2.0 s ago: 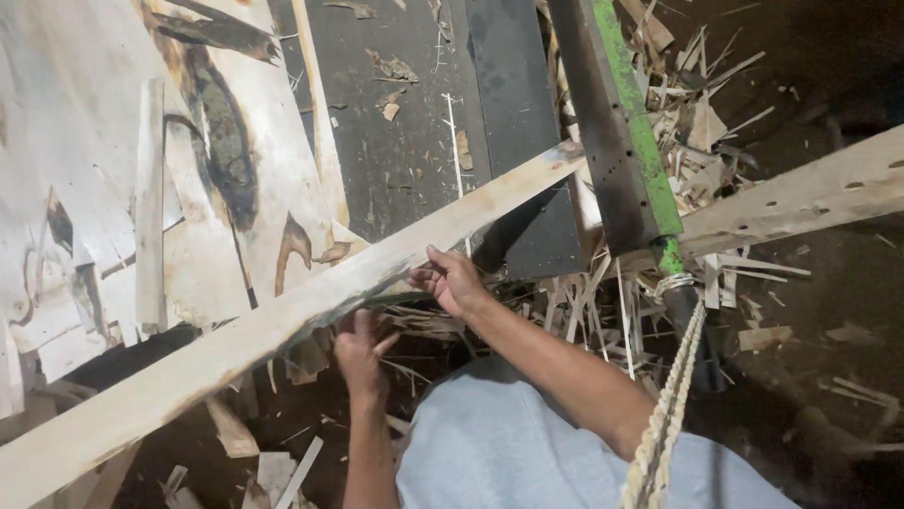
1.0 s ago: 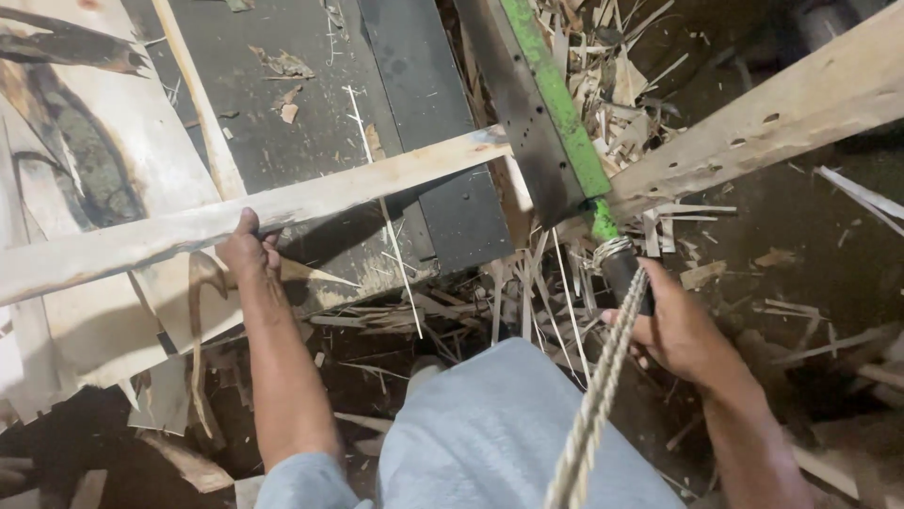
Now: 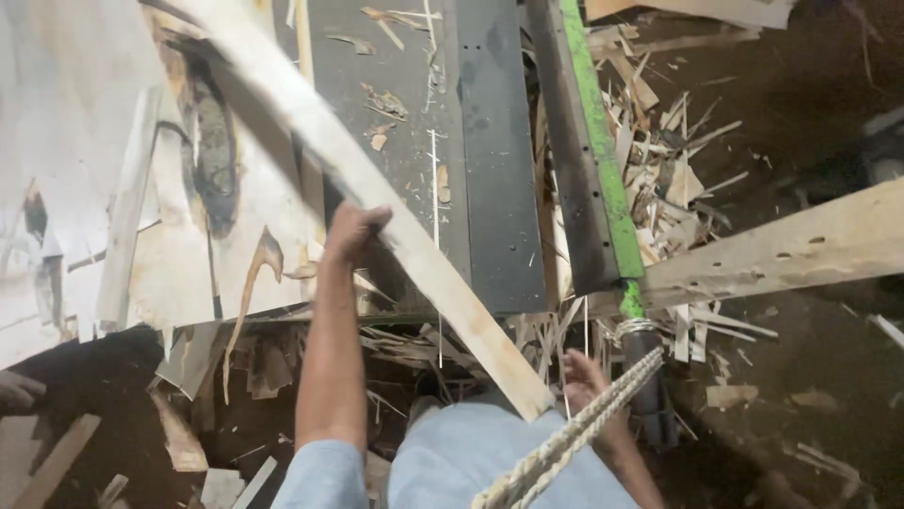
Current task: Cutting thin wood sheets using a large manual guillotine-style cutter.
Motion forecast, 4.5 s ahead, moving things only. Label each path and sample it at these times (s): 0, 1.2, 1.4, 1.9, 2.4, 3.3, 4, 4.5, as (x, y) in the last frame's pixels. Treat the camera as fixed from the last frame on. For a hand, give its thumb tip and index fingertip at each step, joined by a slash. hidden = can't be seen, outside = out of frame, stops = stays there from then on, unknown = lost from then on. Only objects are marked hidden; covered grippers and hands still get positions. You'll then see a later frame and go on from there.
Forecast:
long narrow veneer strip: (353, 177) (490, 165) (479, 159) (439, 215) (349, 263) (454, 150) (469, 191) (498, 181)
left hand: (388, 211)/(382, 205) (511, 311)/(493, 268) (508, 289)/(485, 252) (415, 318)/(429, 272) unknown
right hand: (566, 393)/(569, 350) (531, 344)/(525, 331) (522, 341)/(510, 336) (490, 290)/(505, 252) (414, 188)/(413, 175) (478, 195)/(500, 167) (507, 376)/(506, 359) (525, 344)/(521, 328)

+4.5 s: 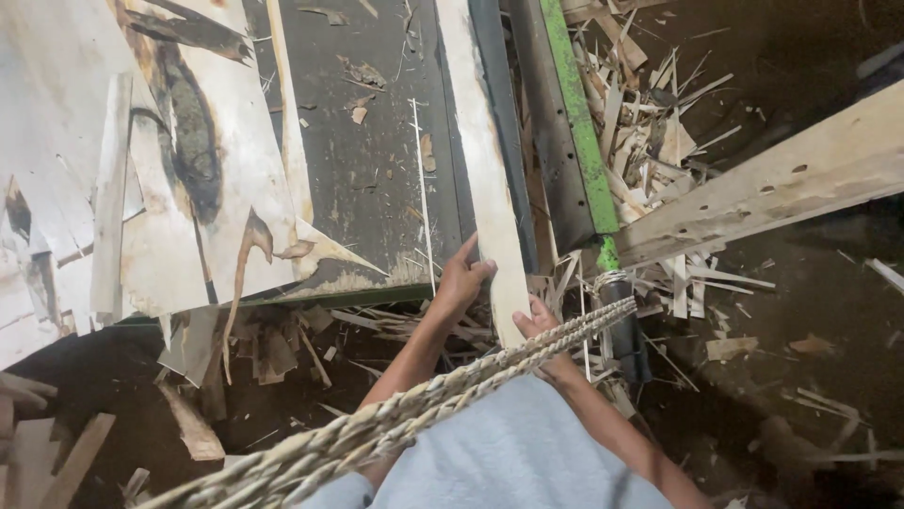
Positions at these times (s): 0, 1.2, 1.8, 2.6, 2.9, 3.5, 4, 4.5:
long narrow veneer strip: (480, 148) (496, 95) (510, 108) (502, 123) (503, 115) (496, 134) (482, 165) (471, 190)
green guillotine blade arm with handle: (572, 120) (554, 98) (561, 110) (555, 129) (550, 127) (560, 124) (575, 145) (572, 165)
left hand: (494, 266)/(483, 232) (510, 237)/(490, 199) (519, 228)/(501, 192) (513, 229)/(499, 193) (511, 229)/(494, 194) (499, 273)/(487, 248) (480, 275)/(486, 275) (473, 302)/(476, 304)
right hand: (513, 312)/(509, 297) (584, 323)/(605, 276) (578, 314)/(601, 271) (578, 312)/(592, 273) (566, 314)/(581, 281) (579, 312)/(594, 280) (599, 314)/(596, 291) (494, 287)/(489, 284)

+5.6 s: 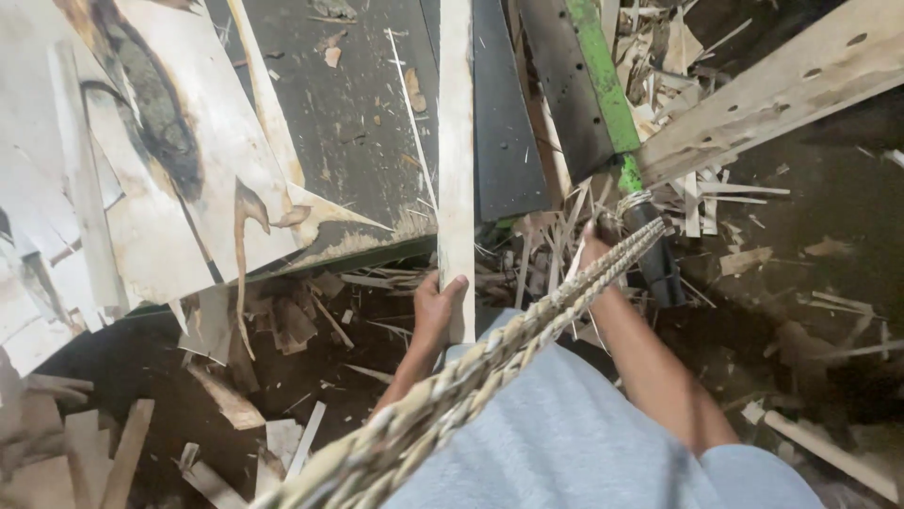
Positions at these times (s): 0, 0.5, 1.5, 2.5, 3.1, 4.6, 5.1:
long narrow veneer strip: (456, 127) (432, 91) (162, 255) outside outside hidden hidden
thin wood sliver: (581, 252) (564, 306) hidden hidden hidden hidden hidden
left hand: (462, 277)/(462, 271) (447, 274)/(449, 268) (340, 375)/(336, 362) (39, 508)/(68, 479) outside unknown
right hand: (578, 214)/(566, 218) (557, 283)/(558, 279) (420, 366)/(412, 359) (119, 447)/(127, 449) outside (17, 441)/(17, 419) (149, 360)/(150, 335)

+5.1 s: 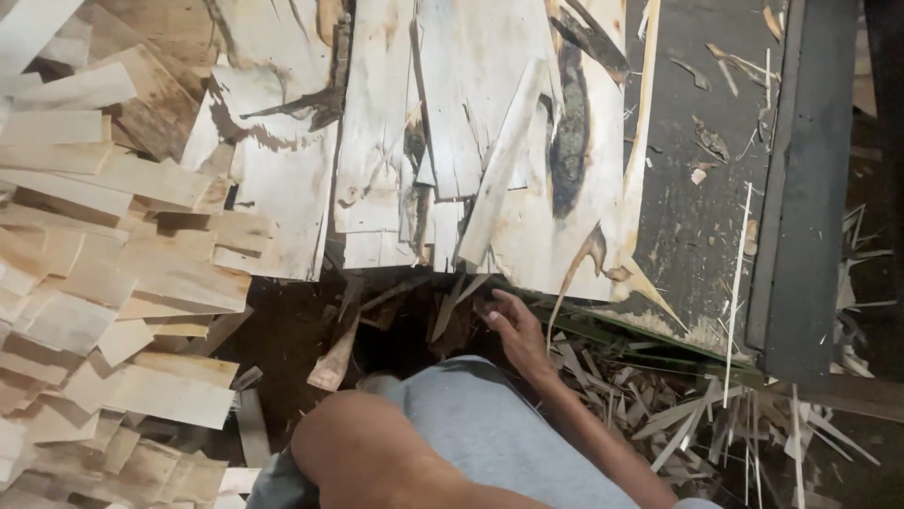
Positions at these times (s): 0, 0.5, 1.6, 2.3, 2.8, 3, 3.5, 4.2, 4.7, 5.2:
wide pale veneer sheet with split end: (477, 64) (477, 64) (477, 64) (521, 23) (531, 0) (522, 36) (510, 74) (505, 65) (507, 65) (488, 79)
short grayish veneer strip: (501, 163) (501, 163) (483, 142) (419, 143) stops
dark curved bark piece: (586, 31) (586, 31) (586, 31) (586, 31) (586, 31) (586, 31) (586, 31) (586, 31) (621, 22) hidden
right hand: (492, 315)/(493, 293) (523, 300)/(538, 278) (545, 273)/(546, 257) (531, 180)/(547, 168) (552, 179)/(557, 178) (533, 209)/(529, 204) (509, 262)/(506, 250) (591, 113)/(593, 105) (634, 62)/(637, 49) (890, 105)/(896, 95)

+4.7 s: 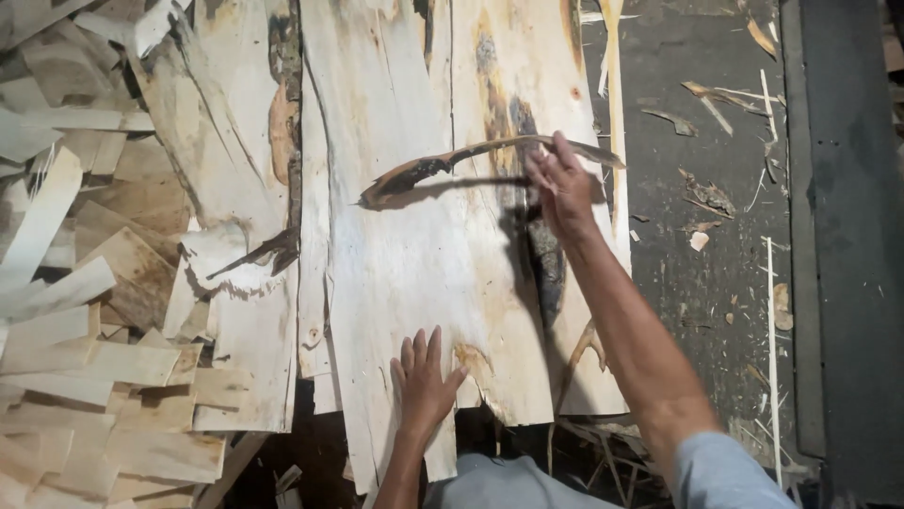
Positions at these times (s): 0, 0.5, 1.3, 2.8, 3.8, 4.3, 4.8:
wide pale veneer sheet with split end: (395, 219) (374, 242) (321, 277) (434, 314) (841, 388) outside outside
left hand: (465, 369)/(434, 328) (489, 333)/(435, 301) (393, 336)/(396, 340) (453, 403)/(462, 381) (680, 485)/(641, 434) outside outside
right hand: (552, 155)/(560, 133) (864, 168)/(874, 149) (433, 407)/(436, 366) (486, 504)/(519, 440) outside outside outside

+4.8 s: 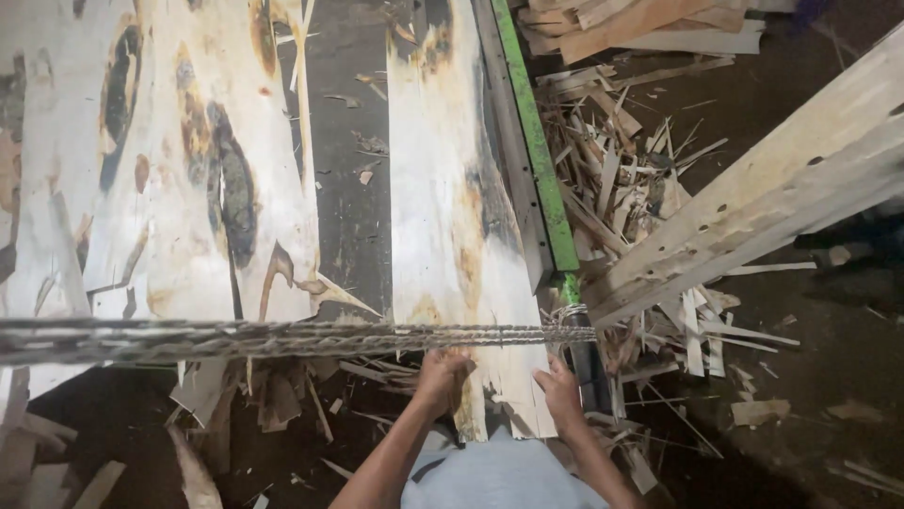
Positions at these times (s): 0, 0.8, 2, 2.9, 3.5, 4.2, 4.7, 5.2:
green guillotine blade arm with handle: (530, 148) (544, 135) (554, 156) (541, 166) (541, 168) (542, 166) (546, 169) (545, 162)
wide pale veneer sheet with split end: (452, 198) (452, 202) (456, 193) (434, 190) (438, 185) (447, 178) (464, 204) (464, 196)
left hand: (462, 351)/(458, 348) (472, 347)/(467, 326) (482, 303)/(476, 289) (448, 322)/(415, 303) (493, 303)/(470, 265) (444, 243)/(448, 229) (440, 297)/(440, 289) (446, 296)/(439, 276)
right hand: (534, 370)/(530, 355) (574, 361)/(582, 337) (584, 348)/(598, 330) (566, 363)/(575, 347) stops

